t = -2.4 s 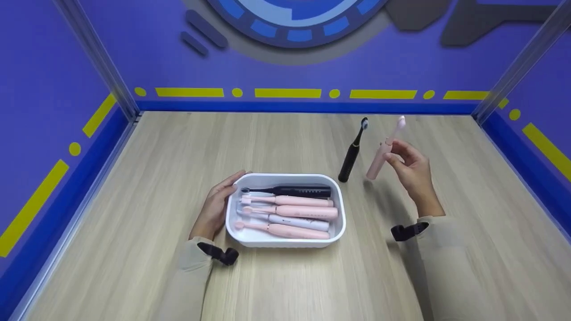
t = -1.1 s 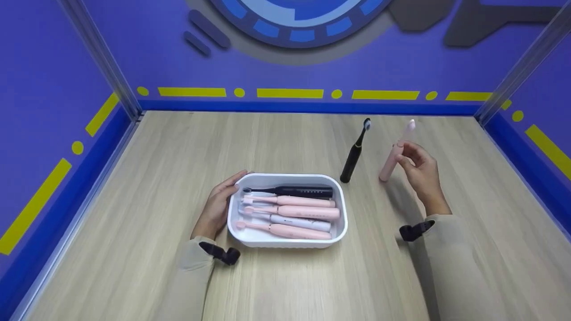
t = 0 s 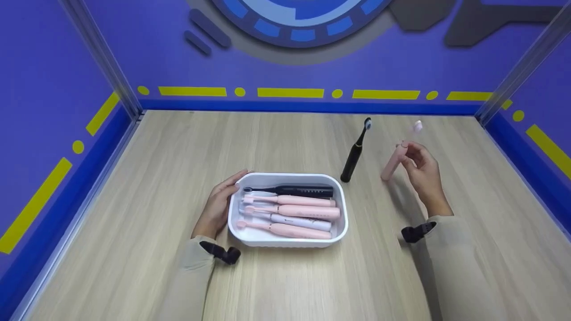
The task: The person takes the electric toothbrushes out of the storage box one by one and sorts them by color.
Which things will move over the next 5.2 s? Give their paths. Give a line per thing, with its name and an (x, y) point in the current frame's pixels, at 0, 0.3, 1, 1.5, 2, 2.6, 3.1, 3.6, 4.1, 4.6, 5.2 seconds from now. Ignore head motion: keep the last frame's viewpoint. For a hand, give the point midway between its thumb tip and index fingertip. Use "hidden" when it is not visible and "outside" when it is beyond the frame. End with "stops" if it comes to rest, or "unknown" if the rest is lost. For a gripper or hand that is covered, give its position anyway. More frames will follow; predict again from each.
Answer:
right hand: (403, 153) (405, 153) (405, 153) (406, 152) (406, 151) (408, 152) (413, 152) (417, 151) (419, 154) (410, 155) (382, 159)

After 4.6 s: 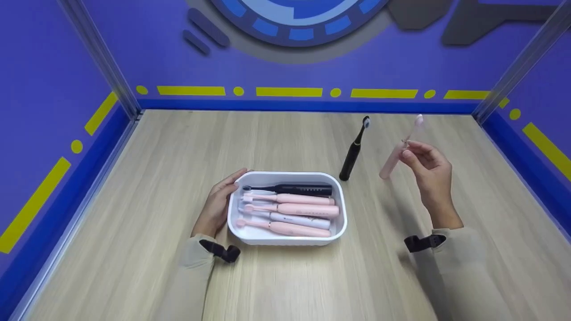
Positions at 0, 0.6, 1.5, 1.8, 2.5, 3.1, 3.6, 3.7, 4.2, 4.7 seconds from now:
right hand: (408, 153) (380, 157) (335, 175) (323, 180) (301, 197) (295, 205) (295, 209) (294, 210) (296, 213) (297, 215)

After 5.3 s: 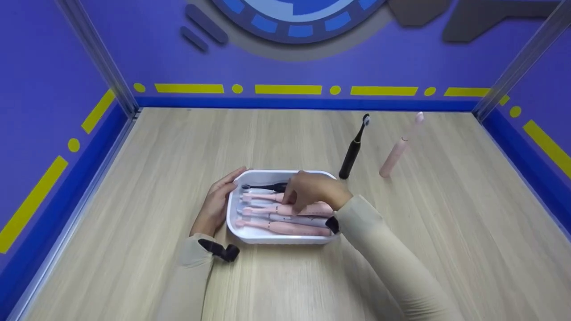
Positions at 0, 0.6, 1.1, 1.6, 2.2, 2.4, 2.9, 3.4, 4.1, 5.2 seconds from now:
pink electric toothbrush: (295, 210) (295, 211) (296, 211) (296, 211) (297, 209) (298, 208) (300, 206) (300, 202) (302, 197) (308, 186)
right hand: (294, 213) (296, 214) (294, 214) (296, 215) (294, 212) (294, 212) (295, 211) (296, 205) (299, 199) (308, 187)

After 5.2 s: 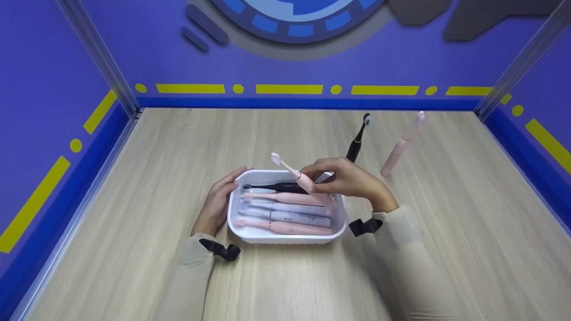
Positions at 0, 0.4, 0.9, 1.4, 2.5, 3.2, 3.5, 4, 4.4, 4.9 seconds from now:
pink electric toothbrush: (309, 185) (315, 180) (323, 172) (332, 166) (355, 156) (370, 155) (377, 154) (385, 155) (393, 154) (401, 155)
right hand: (308, 186) (316, 180) (324, 174) (335, 168) (361, 159) (376, 158) (382, 157) (390, 156) (399, 154) (407, 155)

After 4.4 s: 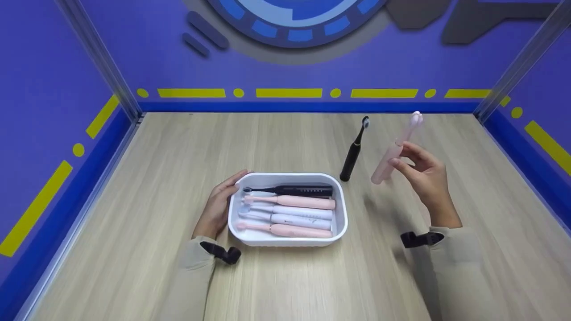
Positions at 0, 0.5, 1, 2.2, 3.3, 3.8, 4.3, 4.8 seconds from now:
pink electric toothbrush: (392, 156) (400, 157) (407, 158) stops
right hand: (398, 156) (406, 158) (413, 158) stops

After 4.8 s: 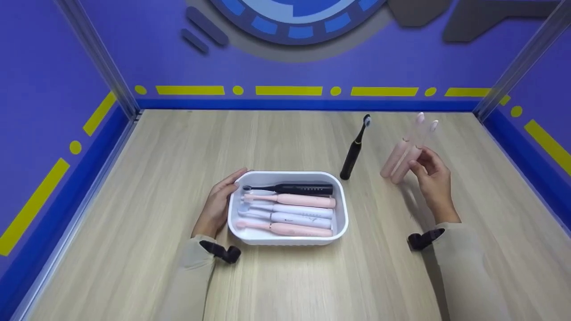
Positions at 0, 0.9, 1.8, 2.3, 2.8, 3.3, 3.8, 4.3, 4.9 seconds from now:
right hand: (415, 158) (416, 159) (426, 154) (436, 155) (428, 156) (411, 156) (384, 159) (352, 160) (321, 173)

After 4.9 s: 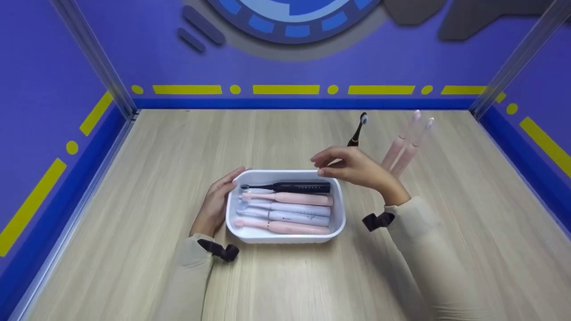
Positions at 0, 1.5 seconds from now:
right hand: (319, 171) (282, 197)

